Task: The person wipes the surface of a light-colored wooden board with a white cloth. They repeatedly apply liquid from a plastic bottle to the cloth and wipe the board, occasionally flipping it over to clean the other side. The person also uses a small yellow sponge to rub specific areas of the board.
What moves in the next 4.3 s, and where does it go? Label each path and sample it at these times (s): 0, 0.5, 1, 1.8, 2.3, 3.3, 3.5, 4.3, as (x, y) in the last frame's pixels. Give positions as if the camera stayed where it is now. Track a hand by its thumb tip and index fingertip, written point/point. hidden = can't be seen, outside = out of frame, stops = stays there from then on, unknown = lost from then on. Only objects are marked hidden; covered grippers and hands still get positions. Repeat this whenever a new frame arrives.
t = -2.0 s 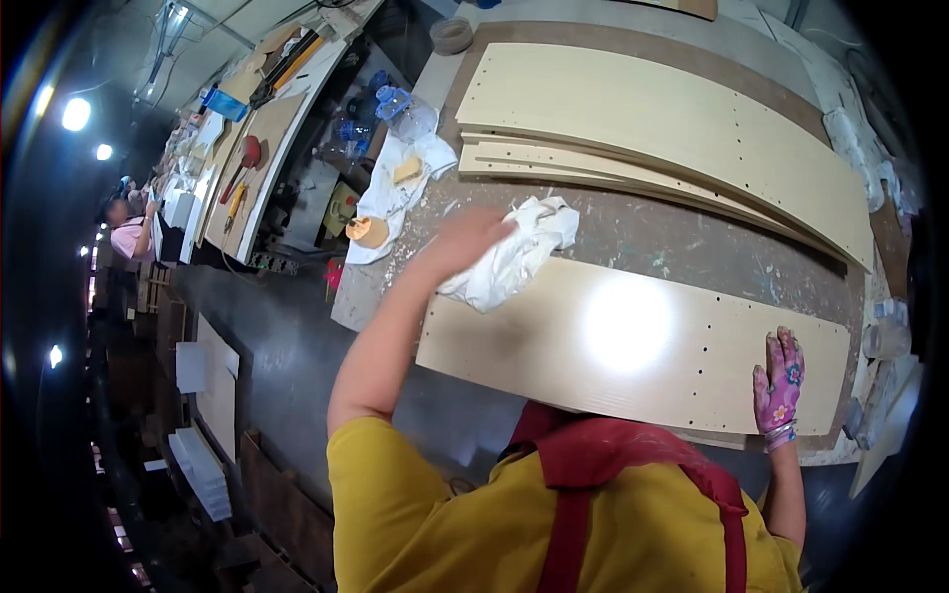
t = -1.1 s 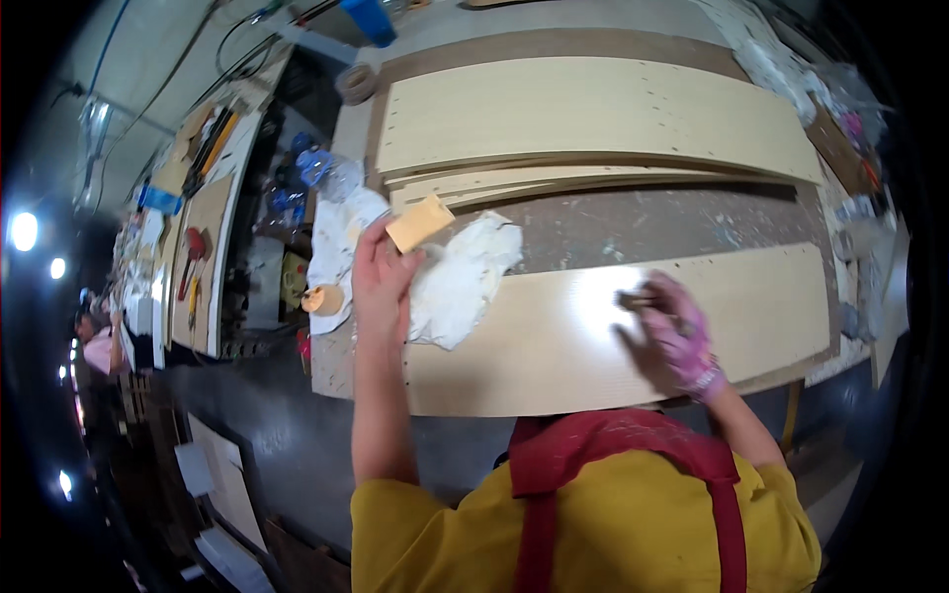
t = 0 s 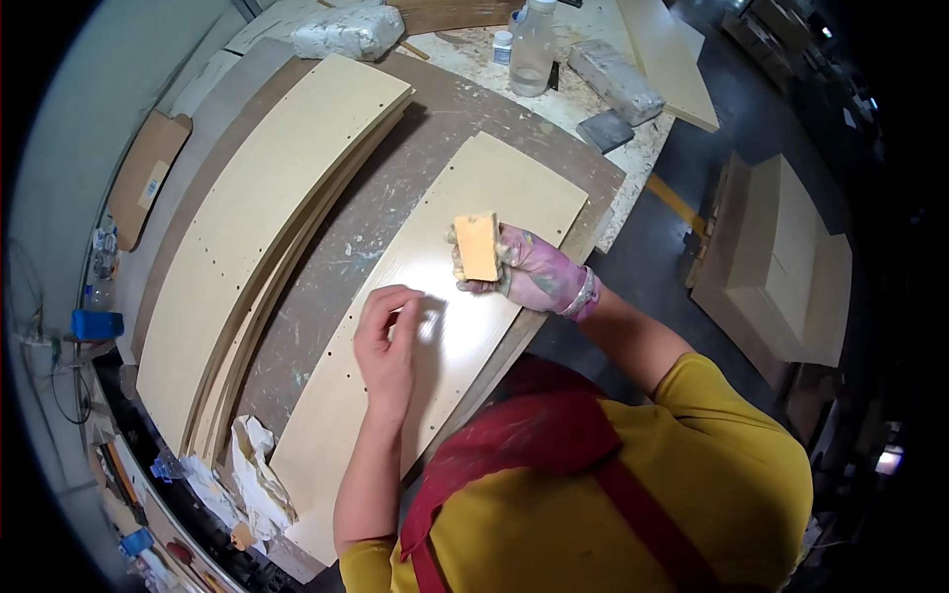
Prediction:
small yellow sponge: (476, 248) (471, 248) (539, 142) (508, 160) (518, 161) (408, 288) (379, 361) (213, 475)
left hand: (413, 306)/(416, 300) (490, 281)/(456, 247) (444, 222)/(417, 196) (448, 221)/(418, 197) (448, 222)/(418, 198) (418, 312)/(408, 290) (365, 376)/(359, 355) (217, 481)/(205, 476)
right hand: (495, 235)/(456, 229) (488, 267)/(462, 223) (539, 140)/(534, 125) (510, 160)/(505, 151) (516, 160)/(508, 152) (426, 266)/(408, 269) (388, 351)/(377, 355) (280, 500)/(247, 476)

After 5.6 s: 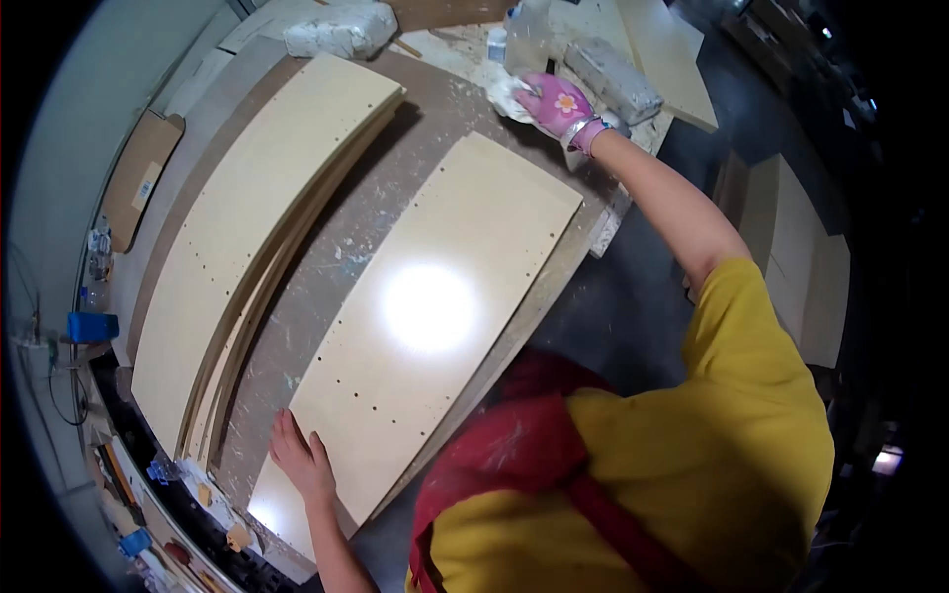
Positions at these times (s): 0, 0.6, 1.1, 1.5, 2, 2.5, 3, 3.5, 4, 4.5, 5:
white cloth: (516, 102) (480, 135) (500, 145) (500, 176) (583, 173) (622, 192) (640, 177) (509, 14) (629, 66) (590, 160) (581, 185)
clear plastic bottle with white cap: (528, 37) (528, 37) (528, 37) (528, 37) (528, 37) (528, 37) (528, 37) (525, 62) (578, 60) (586, 78) (574, 75)
left hand: (312, 435)/(285, 412) (253, 492)/(236, 499) (303, 396)/(271, 380) (366, 308)/(343, 286) (437, 270)/(427, 239) (569, 145)/(595, 149) (558, 131)/(551, 129) (510, 80)/(490, 49) (541, 95)/(542, 45) (517, 88)/(571, 69) (525, 72)/(557, 58)
right hand: (503, 101)/(506, 95) (495, 158)/(490, 143) (498, 159)/(491, 138) (478, 174)/(475, 168) (606, 133)/(571, 126) (658, 189)/(643, 171) (661, 151)/(647, 144) (521, 24)/outside (651, 59)/(641, 45) (625, 134)/(602, 125) (625, 162)/(608, 144)

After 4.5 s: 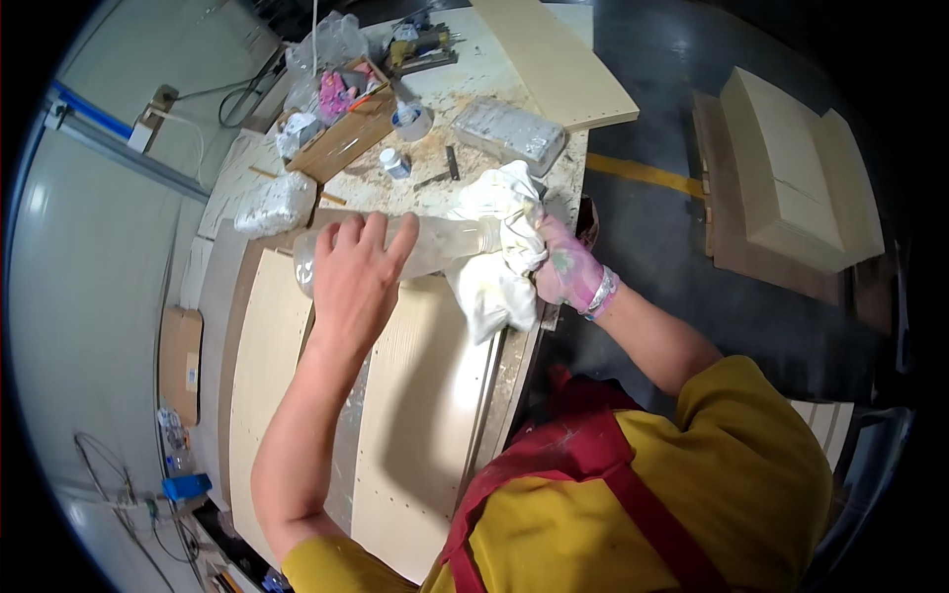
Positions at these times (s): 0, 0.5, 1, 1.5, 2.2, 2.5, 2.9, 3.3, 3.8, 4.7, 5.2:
white cloth: (503, 249) (502, 280) (514, 289) (535, 204) (432, 302) (435, 320) (445, 392) (447, 379) (402, 295) (418, 324) (409, 503)
light wooden board with drilled holes: (415, 423) (415, 423) (415, 423) (415, 423) (415, 423) (415, 423) (415, 423) (415, 423) (388, 450) (403, 477) (410, 515)
clear plastic bottle with white cap: (397, 248) (381, 261) (400, 261) (418, 157) (407, 185) stops
left hand: (377, 261)/(406, 218) (366, 256)/(385, 222) (392, 260)/(415, 230) (432, 179)/(407, 151) (392, 396)/(371, 374) (389, 391)/(371, 371) (388, 388)/(371, 368) (374, 407)/(356, 386) (359, 480)/(361, 471) (345, 560)/(330, 555) (363, 580)/(353, 571)
right hand: (519, 209)/(495, 213) (530, 238)/(502, 233) (539, 238)/(516, 237) (575, 184)/(549, 168) (424, 309)/(409, 286) (434, 329)/(427, 324) (435, 425)/(425, 412) (443, 417)/(433, 408) (402, 345)/(403, 327) (421, 335)/(407, 321) (426, 512)/(402, 506)

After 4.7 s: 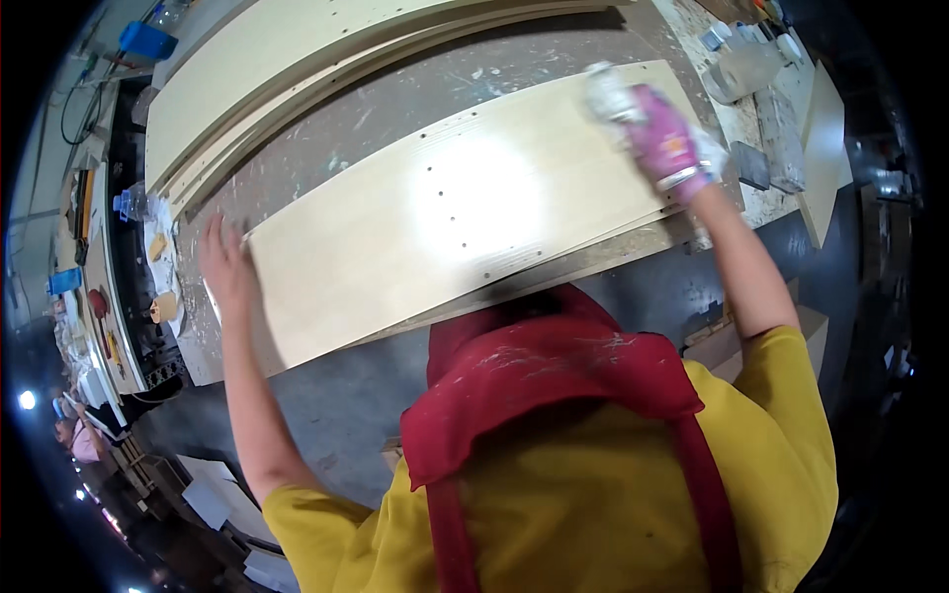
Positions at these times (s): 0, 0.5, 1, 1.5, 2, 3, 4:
white cloth: (630, 116) (409, 231) (291, 262) (246, 320) (223, 292) (235, 333) (689, 138)
light wooden board with drilled holes: (467, 200) (405, 231) (373, 237) (373, 237) (373, 237) (373, 237) (421, 211)
left hand: (238, 230)/(224, 211) (225, 269)/(222, 250) (254, 318)/(255, 310) (365, 343)/(357, 310) (353, 337)/(347, 311) (367, 340)/(365, 314) (212, 264)/(209, 263)
right hand: (621, 124)/(624, 102) (413, 260)/(395, 227) (295, 285)/(282, 267) (253, 325)/(231, 316) (241, 322)/(231, 312) (243, 326)/(236, 322) (698, 98)/(700, 89)

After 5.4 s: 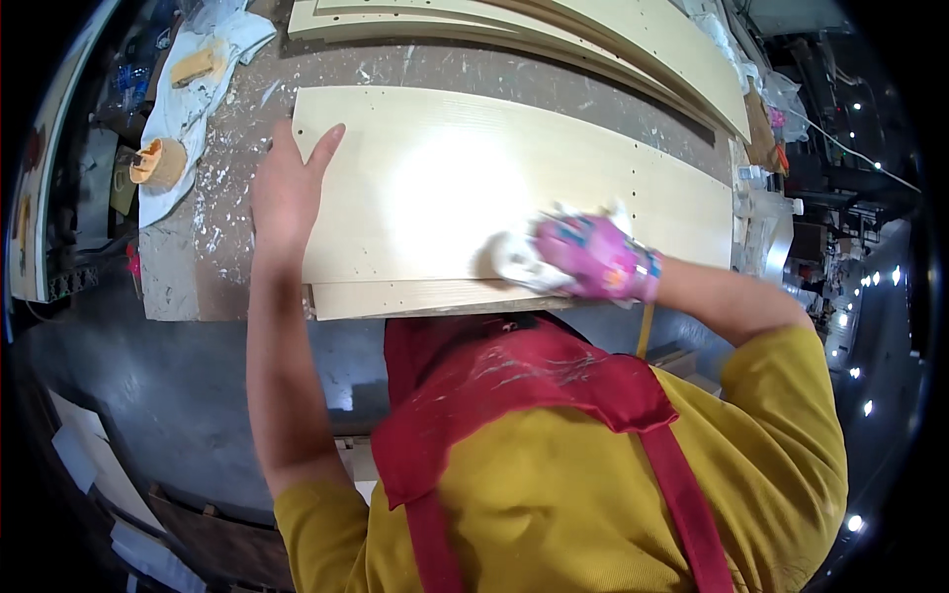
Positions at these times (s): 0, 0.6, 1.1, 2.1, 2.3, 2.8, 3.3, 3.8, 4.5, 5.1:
white cloth: (541, 252) (506, 211) (553, 223) (711, 240) (718, 255) (728, 238) (722, 199) (721, 207) (728, 205) (744, 140)
light wooden board with drilled holes: (526, 193) (525, 189) (533, 194) (582, 197) (617, 191) (654, 179) (622, 135) (628, 144) (642, 143) (552, 122)
left hand: (337, 129)/(298, 139) (339, 129)/(299, 140) (326, 135)/(287, 135) (243, 107)/(247, 116) (158, 114)/(191, 102) (138, 81)/(167, 95) (208, 13)/(244, 9) (171, 44)/(201, 32) (238, 9)/(249, 30) (245, 15)/(245, 36)
right hand: (549, 287)/(536, 252) (512, 237)/(505, 205) (561, 259)/(552, 224) (732, 210)/(733, 214) (749, 219)/(736, 212) (768, 226)/(764, 217) (755, 179)/(745, 183) (760, 188)/(745, 182) (763, 188)/(762, 190) (737, 141)/(738, 133)

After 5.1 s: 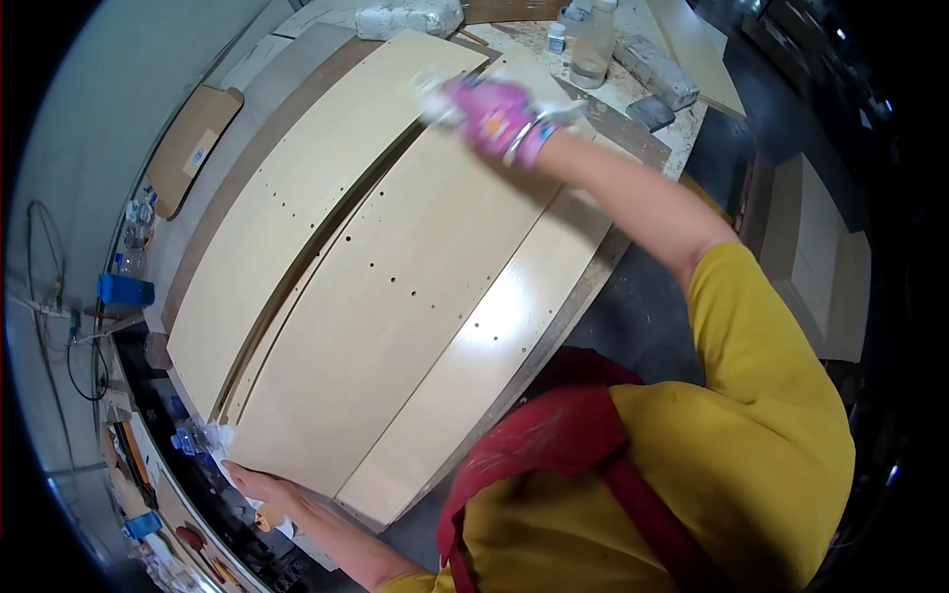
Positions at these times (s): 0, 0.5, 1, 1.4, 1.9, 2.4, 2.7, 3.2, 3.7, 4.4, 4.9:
white cloth: (452, 101) (572, 110) (591, 122) (605, 124) (546, 135) (525, 149) (452, 203) (444, 228) (482, 160) (559, 148) (560, 154)
light wooden board with drilled holes: (393, 274) (384, 278) (383, 283) (418, 302) (445, 324) (483, 320) stops
left hand: (222, 463)/(234, 453) (226, 450)/(243, 442) (221, 443)/(237, 434) (245, 449)/(259, 446) (275, 467)/(288, 469) (346, 366)/(321, 356) (387, 348)/(368, 334) (387, 348)/(367, 334) (386, 350)/(367, 334) (463, 271)/(444, 246) (459, 264)/(455, 234)
right hand: (447, 118)/(441, 105) (539, 72)/(553, 65) (547, 79)/(550, 83) (578, 74)/(589, 74) (529, 125)/(516, 103) (515, 149)/(518, 136) (465, 219)/(464, 210) (451, 233)/(446, 220) (496, 171)/(496, 161) (559, 149)/(547, 139) (566, 156)/(554, 138)

